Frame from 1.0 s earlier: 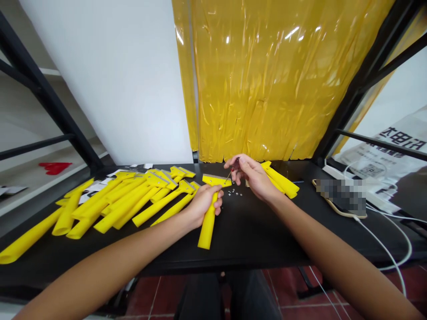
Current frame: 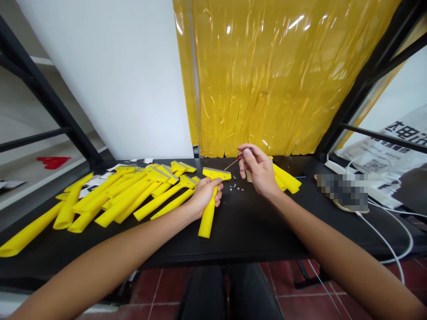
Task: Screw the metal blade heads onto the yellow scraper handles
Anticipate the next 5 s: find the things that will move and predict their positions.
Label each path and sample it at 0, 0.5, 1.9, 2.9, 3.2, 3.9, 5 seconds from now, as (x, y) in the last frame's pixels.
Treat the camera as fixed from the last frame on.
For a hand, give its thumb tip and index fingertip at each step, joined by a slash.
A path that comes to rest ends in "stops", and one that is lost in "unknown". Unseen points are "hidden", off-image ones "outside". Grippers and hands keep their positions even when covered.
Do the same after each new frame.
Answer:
thin metal blade: (217, 170) (216, 171) (217, 173) (223, 175) (223, 175) (227, 176) (233, 181)
left hand: (224, 180)/(217, 184) (225, 178)/(219, 187) (223, 182)/(219, 185) (225, 184)/(219, 192) (225, 185)/(219, 194) (229, 183)/(226, 183) (229, 180)/(228, 185)
right hand: (246, 152)/(238, 150) (239, 157)/(233, 155) (241, 153)/(233, 157) (238, 156)/(236, 157) (241, 153)/(233, 154) (239, 158)/(234, 159) (239, 156)/(234, 158)

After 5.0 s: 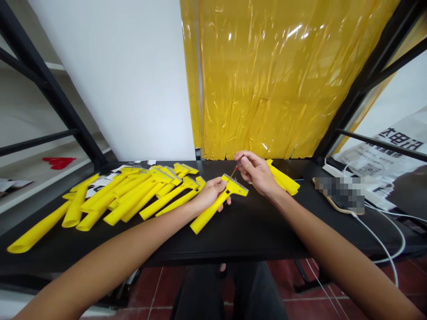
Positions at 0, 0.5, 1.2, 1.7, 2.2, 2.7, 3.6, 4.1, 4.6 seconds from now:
yellow scraper handle: (213, 207) (214, 206) (213, 206) (213, 205) (212, 206) (212, 206) (208, 198) (222, 182) (222, 188)
small screwdriver: (237, 167) (237, 167) (237, 170) (235, 169) (233, 169) (234, 168) (267, 165) (247, 170) hidden
thin metal blade: (236, 182) (236, 182) (235, 182) (235, 181) (235, 182) (235, 183) (234, 168) (235, 178) (236, 184)
left hand: (231, 180)/(231, 186) (231, 181)/(231, 187) (231, 180)/(230, 185) (228, 180)/(227, 186) (229, 180)/(229, 187) (231, 180)/(229, 186) (227, 171)/(227, 173) (229, 189)/(237, 185) (227, 194)/(233, 183)
right hand: (242, 158)/(237, 159) (243, 158)/(236, 162) (242, 160)/(239, 161) (237, 165)/(236, 164) (240, 161)/(232, 163) (240, 161)/(232, 162) (273, 144)/(265, 149) (236, 183)/(230, 167) (236, 202)/(225, 172)

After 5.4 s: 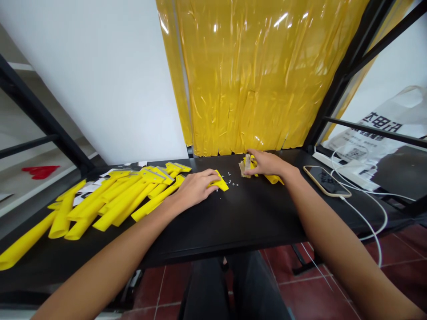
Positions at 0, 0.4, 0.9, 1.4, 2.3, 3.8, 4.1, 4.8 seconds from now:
yellow scraper handle: (212, 183) (212, 183) (213, 186) (212, 182) (207, 181) (270, 166) stops
small screwdriver: hidden hidden hidden hidden (222, 177) (271, 134) (265, 132) (229, 159)
yellow scraper handle: (163, 199) (163, 199) (163, 199) (163, 199) (163, 199) (169, 195) (177, 188) (196, 195)
yellow plastic clamp strip: (222, 180) (223, 180) (225, 184) (243, 166) hidden hidden hidden hidden
thin metal blade: hidden hidden hidden hidden hidden hidden (197, 161) (210, 166)
left hand: (216, 186)/(221, 181) (217, 186)/(222, 178) (220, 191)/(226, 179) (216, 186)/(222, 181) (204, 161)/(197, 149) (193, 182)/(195, 177) (199, 171)/(195, 173) (214, 175)/(209, 180)
right hand: (243, 175)/(243, 152) (231, 187)/(223, 157) (227, 201)/(212, 167) (241, 182)/(232, 153) (207, 192)/(205, 178) (266, 129)/(261, 133) (263, 128)/(254, 132) (230, 155)/(227, 160)

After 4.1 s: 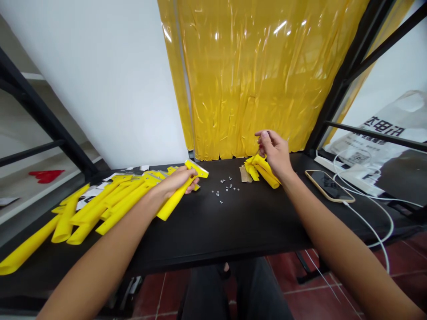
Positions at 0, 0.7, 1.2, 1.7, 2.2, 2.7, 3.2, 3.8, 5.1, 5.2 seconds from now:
small screwdriver: (266, 138) (230, 164) (228, 166) (227, 168) (230, 171) (228, 171) (227, 171) (226, 173) (224, 168) (224, 168)
yellow scraper handle: (178, 194) (197, 200) (196, 202) (196, 204) (194, 202) stops
thin metal blade: (199, 166) (211, 171) (210, 172) (212, 174) (216, 177) (216, 177) (217, 178) (215, 177) (212, 176) (211, 176)
left hand: (201, 175)/(197, 178) (216, 180)/(211, 185) (216, 181)/(210, 186) (217, 183)/(211, 189) (218, 186)/(211, 192) (219, 186)/(213, 191) (219, 187)/(212, 193) (218, 186)/(212, 191) (215, 184)/(211, 187) (215, 184)/(211, 187)
right hand: (263, 134)/(255, 138) (231, 160)/(229, 165) (230, 162)/(227, 166) (227, 167)/(223, 164) (229, 175)/(223, 172) (229, 166)/(224, 171) (229, 164)/(224, 168) (228, 164)/(224, 166) (229, 162)/(221, 161) (226, 167)/(222, 165)

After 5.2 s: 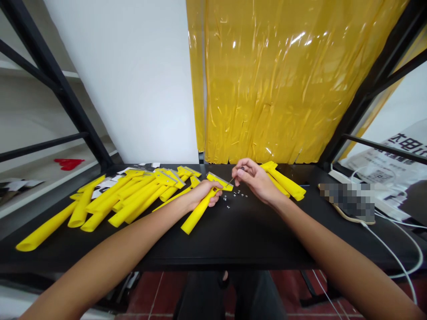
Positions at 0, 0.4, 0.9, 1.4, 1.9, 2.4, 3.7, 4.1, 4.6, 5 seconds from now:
thin metal blade: (222, 179) (221, 178) (222, 179) (227, 180) (232, 182) (235, 186) (236, 190) (235, 188) stops
left hand: (224, 187)/(220, 190) (224, 187)/(220, 189) (225, 189)/(222, 190) (224, 187)/(227, 188) (229, 187)/(230, 186) (231, 190)/(233, 187) (231, 192)/(233, 188) (230, 190)/(232, 187) stops
right hand: (239, 172)/(235, 169) (239, 170)/(234, 168) (236, 177)/(232, 175) (247, 163)/(238, 164) (246, 165)/(237, 166) (242, 171)/(236, 173) (246, 164)/(240, 168) (237, 174)/(233, 171) (239, 170)/(232, 166) (236, 174)/(233, 173)

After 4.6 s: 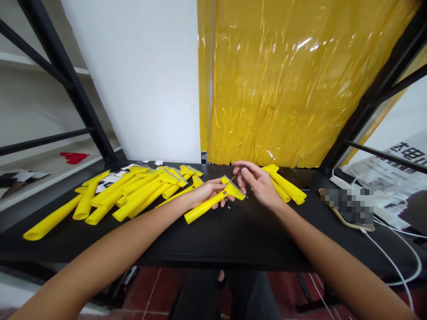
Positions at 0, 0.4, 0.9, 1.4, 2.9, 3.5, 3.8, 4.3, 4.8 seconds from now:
small screwdriver: (238, 173) (239, 174) (238, 175) (238, 173) (258, 164) hidden hidden hidden hidden
yellow scraper handle: (209, 203) (209, 202) (209, 202) (209, 202) (203, 185) (220, 190) stops
thin metal blade: (236, 186) (236, 187) (236, 187) (237, 187) (229, 165) (238, 190) (239, 188) (255, 181) hidden
left hand: (230, 186)/(232, 186) (231, 189)/(231, 187) (231, 188)/(230, 189) (231, 189)/(231, 190) (224, 176)/(228, 173) (226, 195)/(234, 189) (225, 191)/(232, 189) (226, 190)/(233, 189) (225, 191)/(236, 191)
right hand: (242, 171)/(235, 167) (239, 174)/(236, 173) (240, 174)/(234, 172) (241, 172)/(237, 172) (247, 169)/(244, 162) (238, 210)/(230, 178) (241, 203)/(234, 173) (254, 189)/(253, 168) (235, 205)/(229, 178)

